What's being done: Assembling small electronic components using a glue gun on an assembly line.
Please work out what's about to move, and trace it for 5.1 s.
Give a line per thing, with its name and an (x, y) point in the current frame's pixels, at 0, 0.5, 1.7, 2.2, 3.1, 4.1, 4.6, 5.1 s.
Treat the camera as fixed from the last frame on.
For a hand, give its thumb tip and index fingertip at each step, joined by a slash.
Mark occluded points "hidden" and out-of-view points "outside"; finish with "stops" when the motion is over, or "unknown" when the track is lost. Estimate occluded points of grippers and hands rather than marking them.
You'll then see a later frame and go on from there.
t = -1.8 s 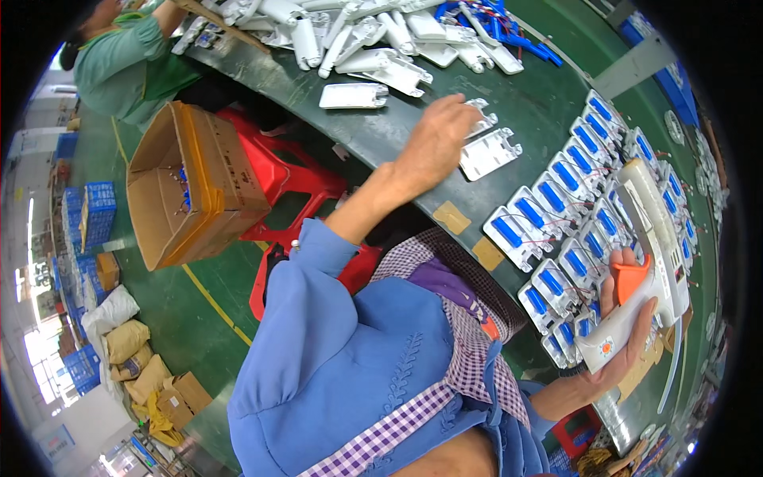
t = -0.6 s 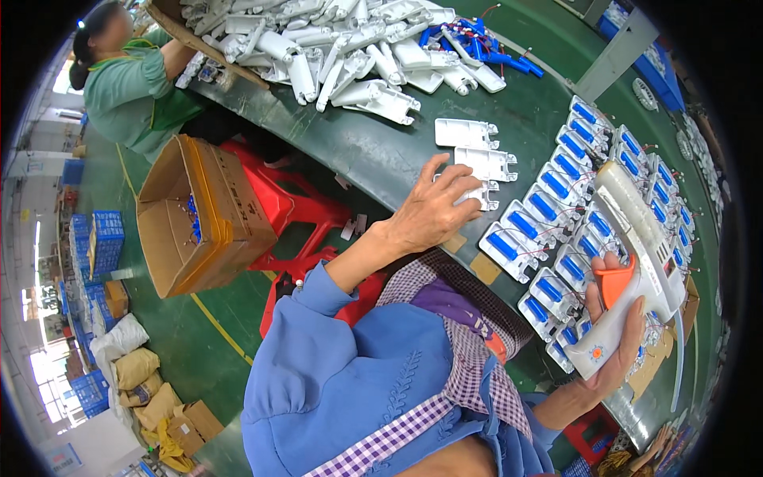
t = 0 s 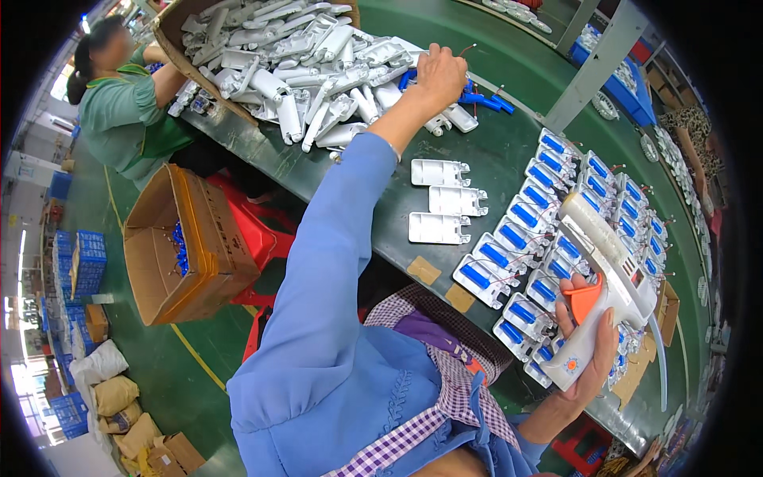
white hot glue gun with orange trigger: (606, 274) (604, 277) (529, 234) (526, 235) (538, 237) (543, 234) (543, 236) (546, 243)
blue battery with wires: hidden (453, 58) (373, 206) (376, 207) (438, 187) (455, 201) stops
left hand: (464, 83)/(454, 71) (450, 23)/(451, 36) (380, 209)/(369, 178) (382, 212)/(374, 198) (441, 189)/(435, 178) (454, 199)/(451, 188) stops
right hand: (611, 307)/(600, 278) (609, 307)/(597, 279) (525, 252)/(516, 240) (521, 255)/(513, 243) (530, 258)/(521, 248) (535, 257)/(525, 251) (534, 258)/(526, 255) (535, 269)/(527, 262)

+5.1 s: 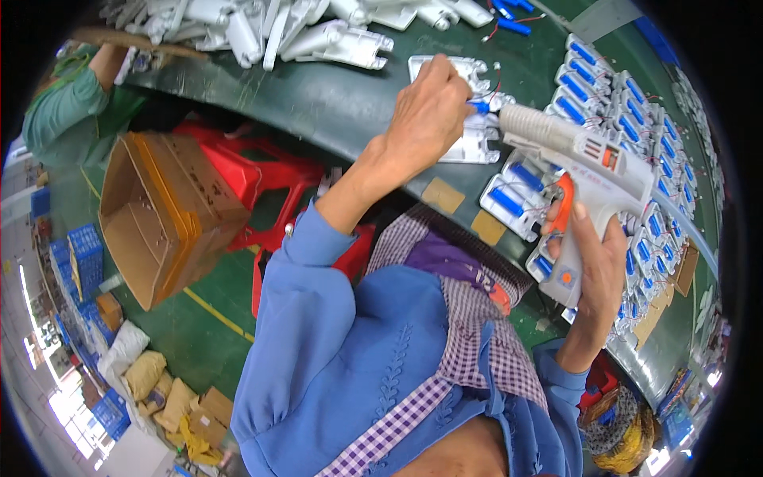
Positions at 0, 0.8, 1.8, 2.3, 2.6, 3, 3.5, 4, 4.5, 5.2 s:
white hot glue gun with orange trigger: (590, 171) (577, 188) (562, 202) (551, 199) (580, 205) (575, 198) (582, 215) (576, 190) (578, 192) (581, 213)
blue battery with wires: hidden hidden (353, 117) (356, 114) (380, 102) (450, 133) (454, 144) stops
left hand: (470, 107)/(464, 94) (489, 22)/(494, 16) (359, 117)/(346, 109) (361, 118)/(347, 109) (380, 107)/(366, 100) (445, 136)/(436, 121) (449, 143)/(440, 133) stops
right hand: (579, 202)/(565, 189) (564, 219)/(547, 187) (556, 240)/(540, 213) (543, 238)/(532, 220) (574, 241)/(559, 216) (566, 233)/(552, 216) (572, 251)/(560, 226) (569, 229)/(552, 210) (567, 230)/(554, 215) (567, 252)/(555, 230)

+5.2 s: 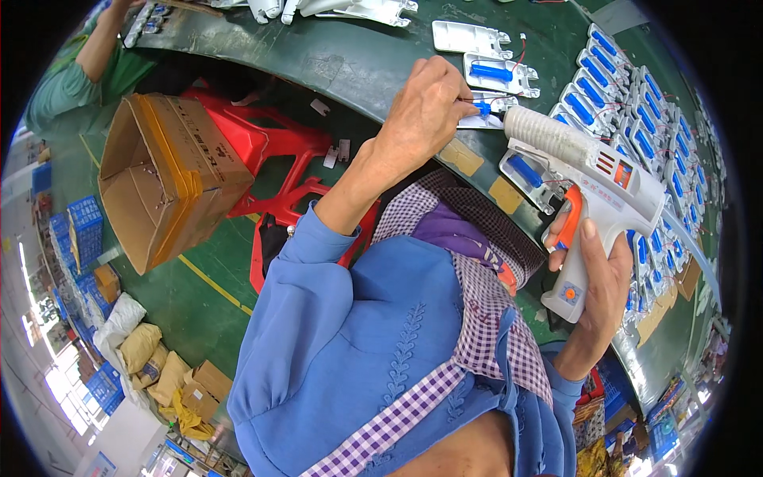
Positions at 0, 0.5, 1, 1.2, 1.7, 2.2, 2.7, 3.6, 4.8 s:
white hot glue gun with orange trigger: (598, 185) (636, 208) (673, 222) (696, 260) (692, 304) (689, 285) (684, 258) (671, 230) (667, 232)
white plastic casing: (470, 38) (470, 38) (470, 38) (470, 38) (470, 38) (470, 38) (470, 38) (470, 38) (507, 78)
white plastic casing: (498, 75) (498, 75) (486, 74) (479, 66) (640, 161) (639, 163) (639, 162) hidden hidden
white plastic casing: (480, 111) (480, 111) (497, 110) (494, 104) (638, 197) (630, 191) stops
white plastic casing: outside outside outside outside outside outside outside outside (495, 43)
blue battery with wires: (491, 73) (491, 73) (476, 72) (469, 62) (638, 161) (638, 160) (638, 160) hidden hidden
blue battery with wires: (476, 109) (497, 108) (474, 105) (469, 99) (625, 185) (628, 186) stops
left hand: (470, 106)/(462, 95) (490, 96)/(488, 83) (451, 88)/(464, 82) (447, 81)/(459, 75) (614, 156)/(617, 156) (613, 160)/(614, 157) (534, 20)/(538, 16) (501, 17)/outside (486, 70)/(489, 57)
right hand: (585, 221)/(572, 201) (635, 241)/(617, 207) (667, 265)/(652, 215) (689, 300)/(682, 253) (684, 338)/(685, 295) (679, 321)/(679, 281) (675, 297)/(669, 257) (668, 266)/(659, 230) (663, 268)/(653, 230)

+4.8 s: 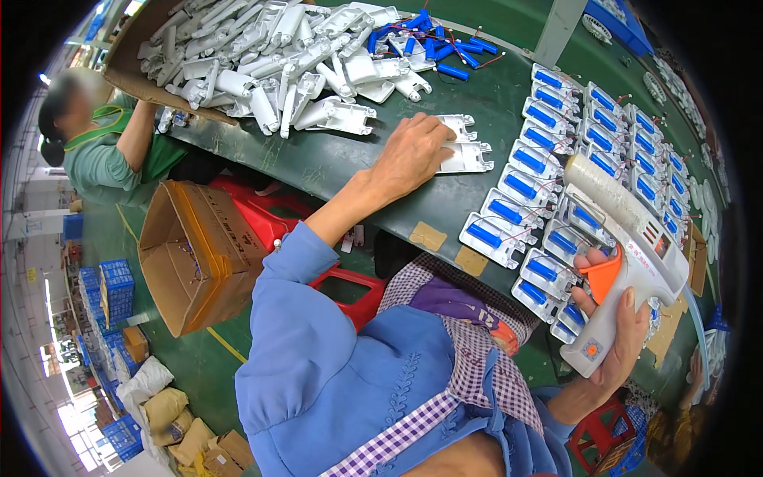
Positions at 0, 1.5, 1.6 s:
white hot glue gun with orange trigger: (629, 244) (532, 158) (529, 155)
blue battery with wires: (452, 72) (354, 172) (356, 172)
left hand: (448, 152)/(448, 139) (363, 178)/(353, 168) (365, 180)/(355, 168)
right hand: (629, 281)/(618, 248) (530, 188)/(523, 174) (526, 184)/(519, 171)

